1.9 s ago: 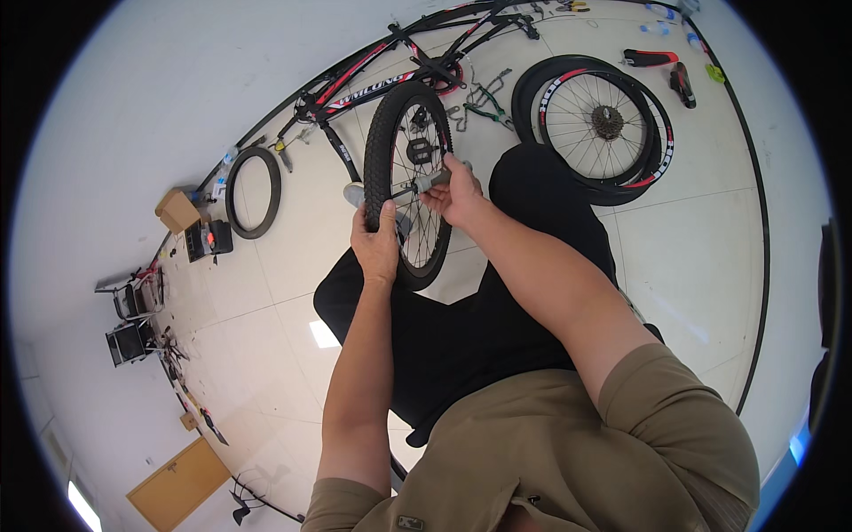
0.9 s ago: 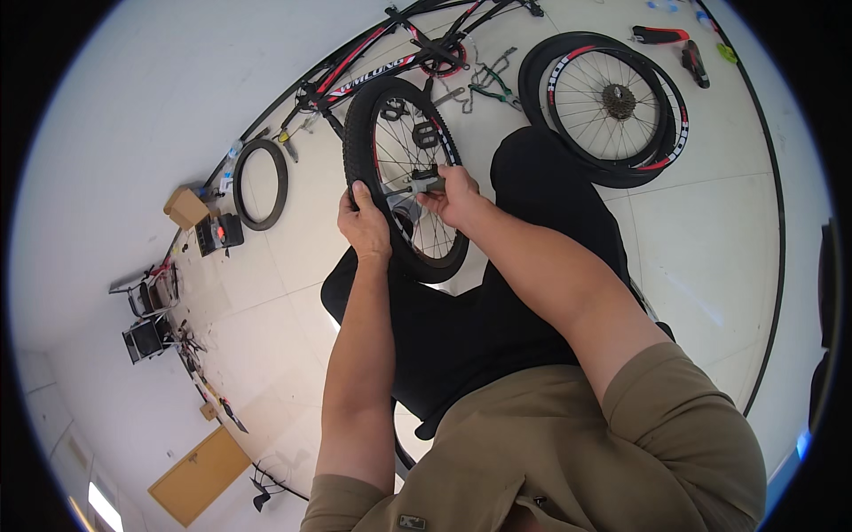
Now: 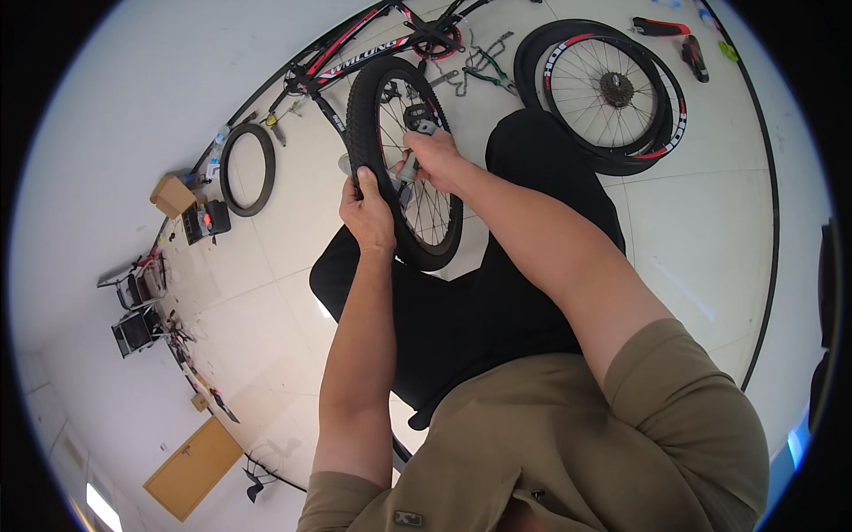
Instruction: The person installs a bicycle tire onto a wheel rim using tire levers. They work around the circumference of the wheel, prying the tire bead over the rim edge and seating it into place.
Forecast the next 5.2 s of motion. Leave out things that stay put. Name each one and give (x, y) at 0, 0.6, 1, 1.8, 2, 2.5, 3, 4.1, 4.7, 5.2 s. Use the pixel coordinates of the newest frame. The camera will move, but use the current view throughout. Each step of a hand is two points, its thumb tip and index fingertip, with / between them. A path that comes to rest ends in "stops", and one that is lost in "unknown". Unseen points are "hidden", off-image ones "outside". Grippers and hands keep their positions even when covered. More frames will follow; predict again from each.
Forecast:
bicycle wheel with knobby black tire: (405, 162) (408, 163) (405, 168) (401, 174) (398, 177) (406, 174) (410, 175) (404, 181) (401, 182) (407, 179)
gray-handled prying tool: (411, 164) (410, 166) (417, 179) (437, 187) (432, 187) (441, 189) (433, 193) (438, 198) (430, 196) (431, 195)
left hand: (363, 168)/(372, 170) (365, 164)/(377, 166) (363, 168)/(371, 166) (405, 199)/(383, 191) (401, 199)/(386, 189) (422, 194)/(398, 183) (419, 190)/(402, 190) (395, 194)/(392, 197) (392, 188)/(388, 192) (411, 190)/(401, 190)
right hand: (403, 142)/(405, 143) (395, 153)/(403, 147) (408, 158)/(409, 156) (430, 170)/(443, 151) (429, 166)/(438, 167) (431, 155)/(437, 157) (413, 165)/(417, 165) (427, 172)/(430, 176) (418, 167)/(420, 171) (410, 174)/(411, 177)

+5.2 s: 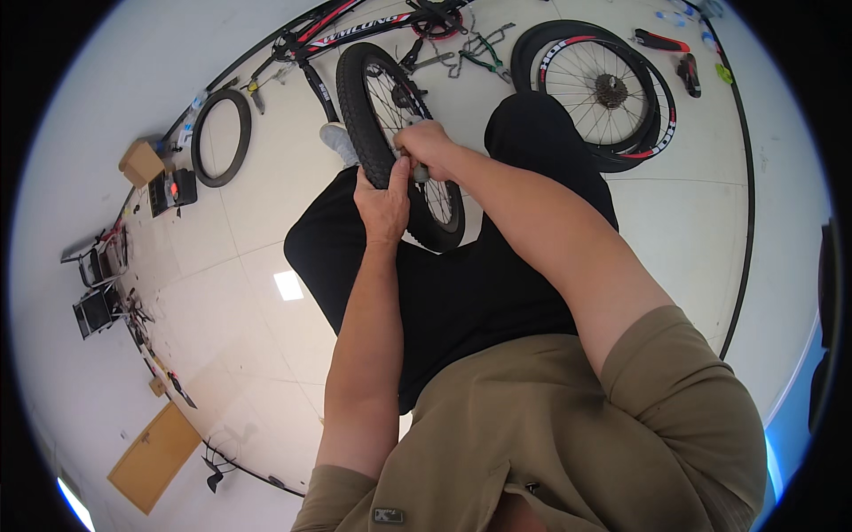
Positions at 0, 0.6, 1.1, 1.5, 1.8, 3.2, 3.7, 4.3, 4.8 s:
gray-handled prying tool: (419, 168) (419, 167) (420, 155) (414, 154) (407, 152) (407, 161) (412, 168) (428, 165) (430, 164)
left hand: (403, 157)/(391, 158) (384, 155)/(372, 156) (407, 188)/(366, 174) (402, 182)/(361, 166) (381, 162)/(349, 165) (385, 167)/(373, 160) (385, 165)/(372, 159) (400, 158)/(362, 151) (422, 171)/(364, 162)
right hand: (400, 143)/(401, 147) (410, 134)/(415, 138) (418, 116)/(421, 123) (411, 108)/(412, 116) (404, 108)/(406, 116) (391, 127)/(393, 132) (399, 134)/(401, 139) (423, 128)/(426, 132) (419, 125)/(424, 132)

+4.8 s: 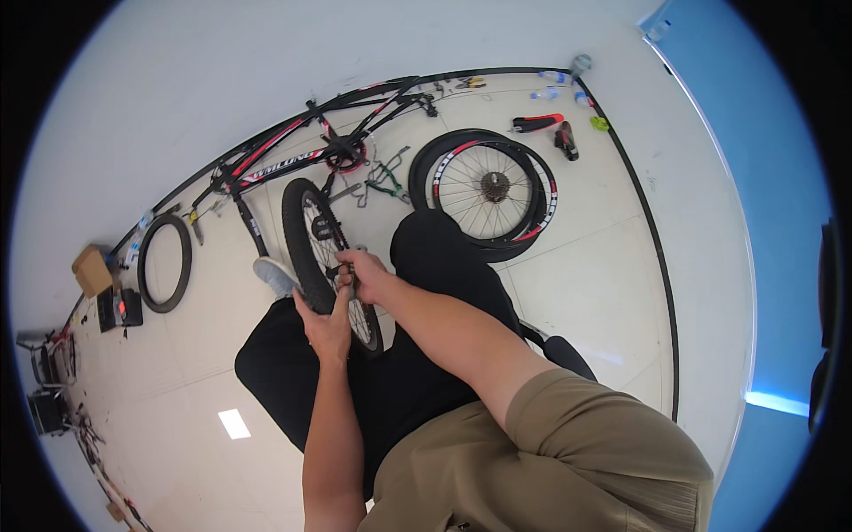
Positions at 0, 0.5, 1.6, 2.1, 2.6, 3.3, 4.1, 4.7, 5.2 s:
gray-handled prying tool: (351, 286) (351, 262) (331, 271) (340, 275) (336, 269) (344, 271) (353, 267) stops
left hand: (345, 291)/(297, 288) (353, 297)/(324, 291) (318, 297)/(318, 301) (319, 292)/(317, 297) (325, 291)/(324, 295) (331, 290)/(327, 295) (338, 282)/(331, 292) (337, 281)/(331, 293) (338, 281)/(311, 276)
right hand: (339, 252)/(343, 258) (345, 224)/(351, 231) (313, 243)/(319, 249) (333, 247)/(337, 249) (323, 238)/(329, 244) (323, 242)/(331, 251) (338, 237)/(347, 239) (350, 240)/(356, 242) (344, 241)/(349, 243)

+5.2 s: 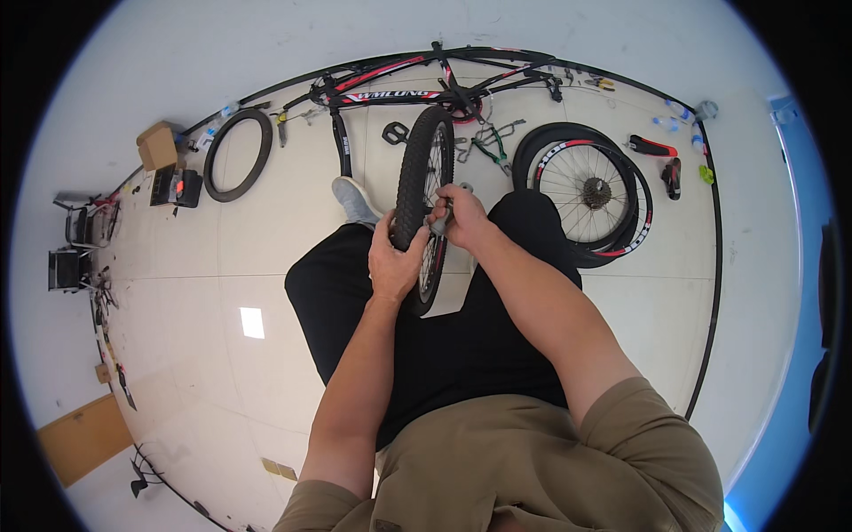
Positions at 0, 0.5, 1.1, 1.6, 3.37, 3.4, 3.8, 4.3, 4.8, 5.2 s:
bicycle wheel with knobby black tire: (426, 210) (423, 210) (404, 216) (394, 225) (404, 217) (404, 217) (406, 215) (411, 214) stops
gray-handled prying tool: (439, 223) (420, 231) (402, 239) (405, 248) (398, 228) (399, 228) (399, 224) (411, 209) (411, 210) (406, 217)
left hand: (421, 228)/(394, 213) (397, 191)/(401, 210) (345, 200)/(370, 223) (328, 208)/(358, 229) (352, 199)/(378, 225) (352, 199)/(378, 226) (359, 201)/(382, 227) (370, 206)/(379, 223) (381, 174)/(382, 196) (378, 187)/(378, 206)
right hand: (438, 190)/(442, 194) (413, 199)/(417, 204) (394, 209)/(397, 214) (408, 224)/(417, 232) (409, 241)/(402, 236) (409, 241)/(402, 236) (406, 237)/(400, 232) (421, 226)/(415, 222) (418, 225)/(414, 220) (409, 231)/(406, 220)

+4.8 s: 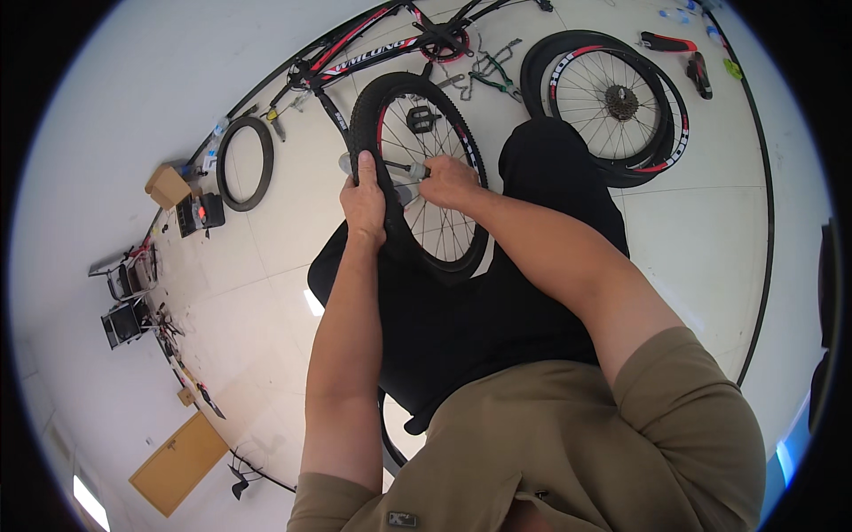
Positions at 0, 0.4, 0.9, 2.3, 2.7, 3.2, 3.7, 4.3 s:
bicycle wheel with knobby black tire: (419, 176) (420, 177) (418, 179) (414, 163) (392, 152) (389, 171) (396, 182) (399, 182)
gray-handled prying tool: (418, 172) (417, 178) (412, 187) (415, 157) (408, 169) (407, 194) (412, 208) (414, 210)
left hand: (366, 151)/(381, 169) (369, 164)/(380, 179) (355, 175)/(377, 189) (373, 182)/(385, 189) (380, 193)/(384, 188) (328, 173)/(353, 179) (331, 196)/(359, 196) (350, 193)/(360, 199)
right hand: (429, 186)/(425, 180) (424, 192)/(418, 181) (421, 197)/(421, 190) (418, 172)/(418, 163) (414, 182)/(413, 171) (422, 204)/(416, 198) (424, 217)/(417, 211) (427, 219)/(419, 213)

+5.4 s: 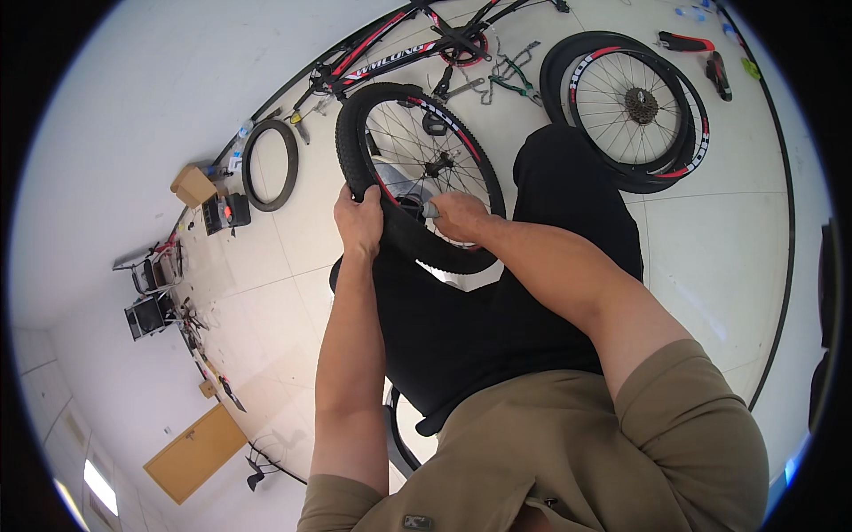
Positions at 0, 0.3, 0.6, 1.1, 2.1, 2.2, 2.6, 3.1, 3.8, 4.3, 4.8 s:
bicycle wheel with knobby black tire: (421, 177) (420, 175) (423, 172) (423, 169) (439, 166) (442, 167) (441, 167) (439, 176) (433, 178) stops
gray-handled prying tool: (430, 209) (431, 206) (435, 206) (432, 198) (459, 189) (465, 188) (475, 192) (480, 194) (467, 203) stops
left hand: (374, 189)/(373, 187) (387, 192)/(378, 184) (414, 212)/(359, 194) (428, 228)/(396, 207) (453, 227)/(419, 203) (458, 225)/(422, 201) (462, 217)/(418, 194) (453, 209)/(415, 193) (448, 211)/(420, 197) stops
right hand: (440, 218)/(433, 215) (447, 211)/(439, 210) (447, 213)/(441, 208) (446, 206)/(442, 201) (458, 202)/(456, 193) (462, 203)/(462, 193) (473, 208)/(478, 197) (480, 210)/(481, 201) (474, 213)/(472, 207) (472, 215)/(466, 203) (465, 214)/(462, 199)

